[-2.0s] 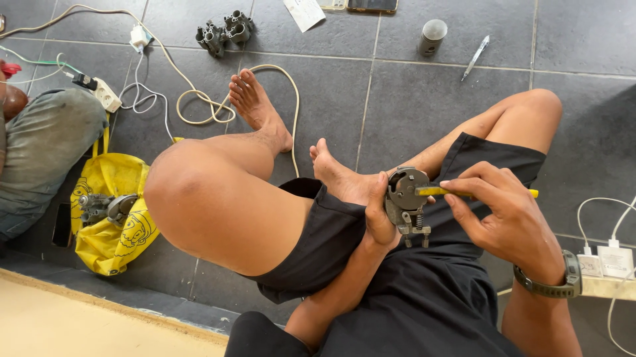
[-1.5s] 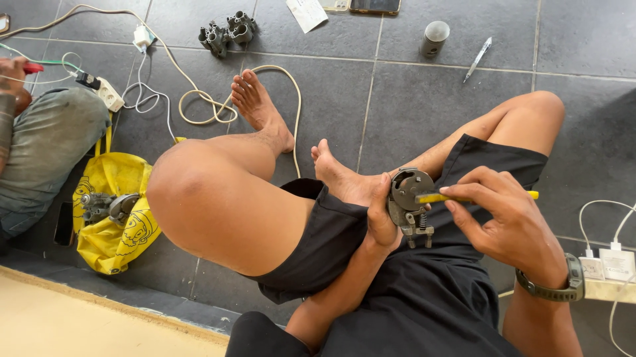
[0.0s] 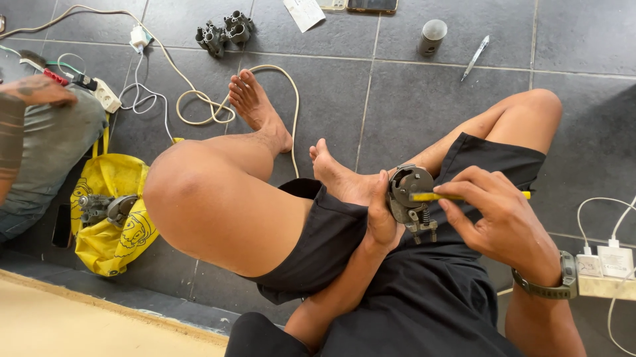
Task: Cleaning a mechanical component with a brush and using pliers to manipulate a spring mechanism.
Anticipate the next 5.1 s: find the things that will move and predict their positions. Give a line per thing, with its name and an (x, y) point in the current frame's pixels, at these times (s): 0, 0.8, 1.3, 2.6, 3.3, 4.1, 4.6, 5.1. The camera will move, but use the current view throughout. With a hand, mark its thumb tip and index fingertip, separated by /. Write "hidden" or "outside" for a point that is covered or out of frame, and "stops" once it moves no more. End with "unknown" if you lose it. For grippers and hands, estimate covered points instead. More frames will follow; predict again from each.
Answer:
right hand: (442, 201)/(437, 194) (440, 197)/(438, 189) (441, 201)/(438, 191) (440, 196)/(435, 188) (442, 191)/(437, 181) (444, 187)/(440, 178) (438, 192)/(432, 182) (437, 196)/(433, 185)

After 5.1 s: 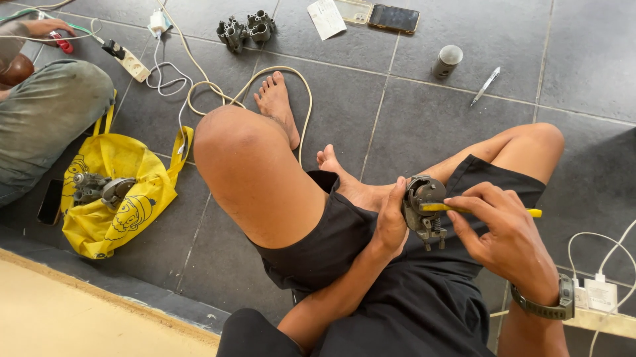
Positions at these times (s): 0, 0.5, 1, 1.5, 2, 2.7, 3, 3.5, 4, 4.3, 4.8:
round metal throttle body with spring: (425, 204) (424, 205) (406, 203) (422, 201) (426, 199) stops
yellow-handled brush: (477, 209) (484, 205) (483, 201) (461, 197) (449, 188) (441, 189) (443, 193) stops
left hand: (402, 177)/(428, 190) (400, 182)/(429, 180) (377, 177)/(424, 182) (389, 181)/(416, 173) (403, 192)/(415, 175) (404, 200)/(412, 177) (408, 203)/(414, 178) (397, 184)/(416, 179) (398, 185)/(417, 180) (398, 187)/(417, 182) (398, 180)/(424, 182)
right hand: (449, 213)/(446, 202) (454, 207)/(452, 197) (464, 204)/(473, 186) (424, 220)/(447, 187) (405, 213)/(446, 181) (408, 206)/(433, 175) (412, 209)/(429, 172) (408, 208)/(438, 175) (408, 208)/(430, 174) (413, 209)/(429, 173) (424, 212)/(433, 171)

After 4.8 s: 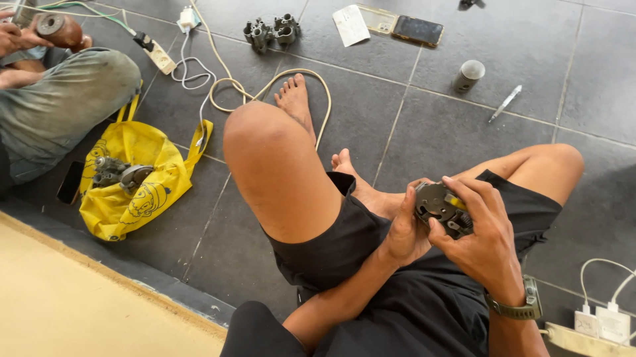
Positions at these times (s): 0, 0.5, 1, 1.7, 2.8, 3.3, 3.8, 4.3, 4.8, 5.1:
yellow-handled brush: (456, 202) (459, 203) (460, 205) (474, 211) (486, 220) (489, 220) (488, 218) stops
left hand: (411, 186)/(437, 190) (413, 187)/(439, 179) (413, 185)/(441, 179) (403, 184)/(432, 177) (411, 182)/(444, 181) (408, 181)/(449, 188) (408, 181)/(444, 183) (408, 181)/(446, 185) (409, 180)/(449, 186) (407, 183)/(442, 184)
right hand: (436, 219)/(448, 179) (438, 221)/(448, 182) (436, 221)/(448, 183) (441, 228)/(457, 188) (456, 230)/(470, 187) stops

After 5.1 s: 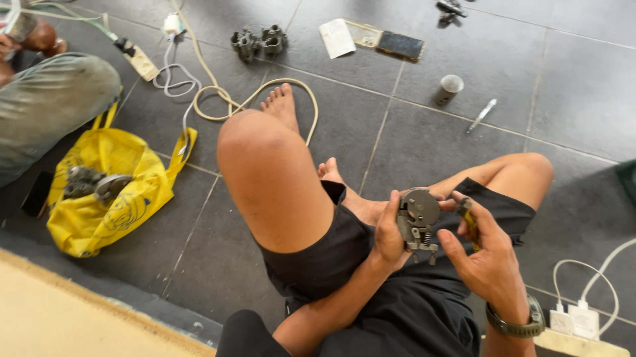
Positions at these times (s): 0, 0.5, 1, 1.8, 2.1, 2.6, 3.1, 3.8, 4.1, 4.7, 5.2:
round metal throttle body with spring: (418, 217) (420, 218) (441, 210) (439, 208) (439, 209) (434, 211) (434, 212) (432, 201) (421, 195) (419, 192) (418, 198)
yellow-handled brush: (470, 222) (474, 225) (501, 219) (498, 219) (496, 218) (491, 232) (511, 228) (492, 234) (495, 231) (472, 231) (473, 226)
left hand: (395, 191)/(428, 192) (398, 191)/(437, 193) (416, 180)/(458, 186) (419, 178)/(460, 186) (418, 177)/(466, 189) (412, 181)/(452, 179) (412, 180)/(450, 179) (411, 180)/(444, 176) (396, 176)/(427, 164) (408, 186)/(408, 161) (409, 191)/(409, 164)
right hand: (445, 233)/(458, 193) (446, 236)/(459, 195) (471, 225)/(486, 185) (468, 230)/(486, 187) (466, 228)/(485, 187) (469, 227)/(476, 219) (488, 223)/(485, 222) (484, 237)/(478, 223) (481, 232)/(487, 218) (457, 225)/(451, 221) (451, 221)/(453, 215)

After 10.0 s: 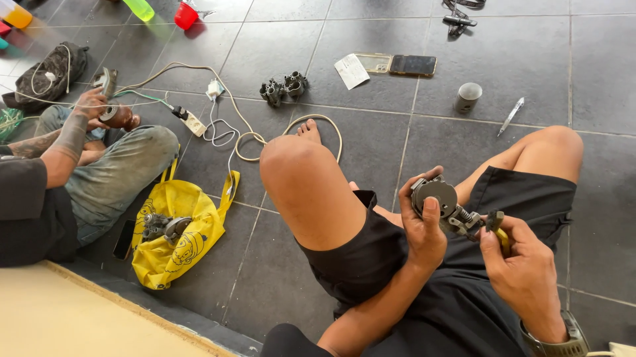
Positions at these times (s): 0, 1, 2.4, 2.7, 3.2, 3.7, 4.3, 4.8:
round metal throttle body with spring: (441, 204) (442, 204) (442, 205) (443, 205) (443, 207) (444, 208) (445, 208) (429, 206)
left hand: (432, 199)/(425, 180) (430, 200)/(424, 181) (428, 202)/(424, 180) (430, 202)/(426, 180) (432, 205)/(424, 180) (433, 206)/(426, 181) (434, 204)/(427, 180) (410, 201)/(408, 180)
right hand: (487, 234)/(488, 222) (485, 233)/(488, 214) (488, 224)/(475, 231) (486, 227)/(485, 234) (483, 231)/(488, 231) (484, 239)/(484, 227) (475, 240)/(485, 221) (472, 230)/(468, 222)

